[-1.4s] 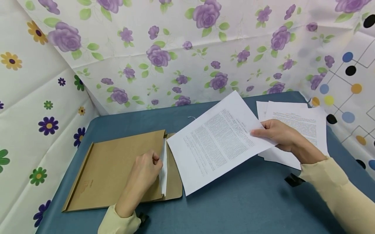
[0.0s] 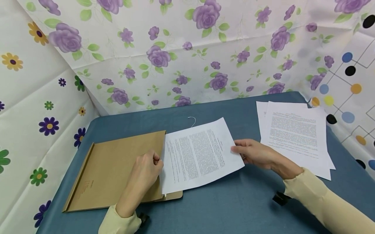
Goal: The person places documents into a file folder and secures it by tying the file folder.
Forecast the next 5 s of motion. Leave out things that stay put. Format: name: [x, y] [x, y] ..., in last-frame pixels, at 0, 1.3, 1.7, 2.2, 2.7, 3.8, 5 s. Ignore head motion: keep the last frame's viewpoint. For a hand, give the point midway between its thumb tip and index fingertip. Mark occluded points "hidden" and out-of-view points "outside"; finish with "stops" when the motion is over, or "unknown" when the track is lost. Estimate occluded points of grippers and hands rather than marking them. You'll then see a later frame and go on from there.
white printed sheet: [198, 155] [183, 165] [180, 167] [177, 166] [174, 165] [168, 166] [165, 167]
right hand: [224, 148] [204, 171] [199, 175] [189, 174] [182, 173] [170, 177] [165, 178]

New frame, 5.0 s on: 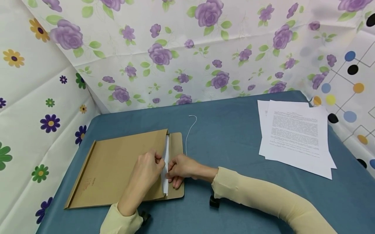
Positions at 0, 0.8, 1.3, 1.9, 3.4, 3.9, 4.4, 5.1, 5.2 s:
white printed sheet: [295, 136] [295, 136] [295, 136] [295, 136] [294, 135] [289, 136] [285, 136] [278, 134] [277, 135]
right hand: [166, 176] [175, 168] [202, 150] [236, 126] [280, 109] [282, 111] [285, 113] [292, 111] [291, 111]

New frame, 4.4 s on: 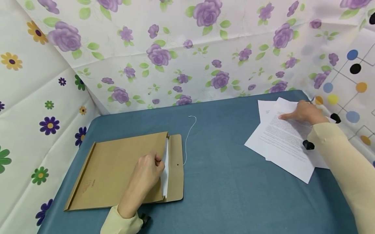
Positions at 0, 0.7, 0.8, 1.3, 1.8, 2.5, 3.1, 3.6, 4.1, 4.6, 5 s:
white printed sheet: [286, 136] [279, 135] [277, 135] [266, 136] [258, 140] [244, 145] [229, 149] [220, 159] [210, 158] [205, 165] [198, 162]
right hand: [286, 113] [293, 111] [292, 111] [283, 118] [272, 121] [263, 126] [250, 133] [242, 140] [234, 143] [230, 154] [227, 153]

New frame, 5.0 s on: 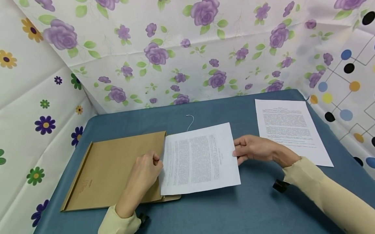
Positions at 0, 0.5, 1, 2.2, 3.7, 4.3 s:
white printed sheet: [196, 161] [188, 163] [183, 166] [179, 167] [173, 166] [171, 166]
right hand: [225, 152] [216, 156] [206, 159] [192, 155] [180, 157] [177, 157]

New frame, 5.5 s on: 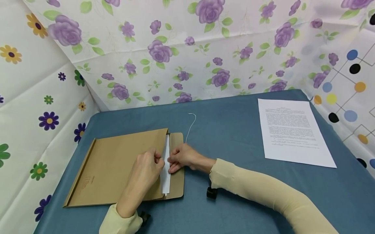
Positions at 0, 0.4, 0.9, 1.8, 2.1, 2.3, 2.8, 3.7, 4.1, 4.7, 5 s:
white printed sheet: [292, 131] [292, 131] [292, 131] [292, 131] [292, 131] [292, 131] [292, 131] [291, 130] [289, 131] [281, 135] [267, 130]
right hand: [167, 161] [166, 161] [167, 163] [204, 138] [232, 121] [247, 110] [263, 102] [272, 106] [274, 109] [288, 111] [284, 114]

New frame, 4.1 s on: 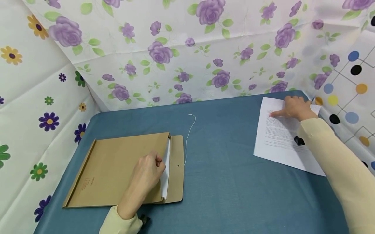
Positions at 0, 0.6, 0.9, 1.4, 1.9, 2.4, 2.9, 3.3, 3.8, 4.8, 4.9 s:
white printed sheet: [289, 133] [281, 136] [267, 132] [256, 133] [250, 132] [239, 137] [224, 147] [217, 150] [203, 160] [192, 164] [190, 165]
right hand: [274, 110] [288, 112] [285, 115] [275, 118] [271, 118] [263, 123] [250, 132] [242, 138] [230, 147] [218, 161] [216, 162]

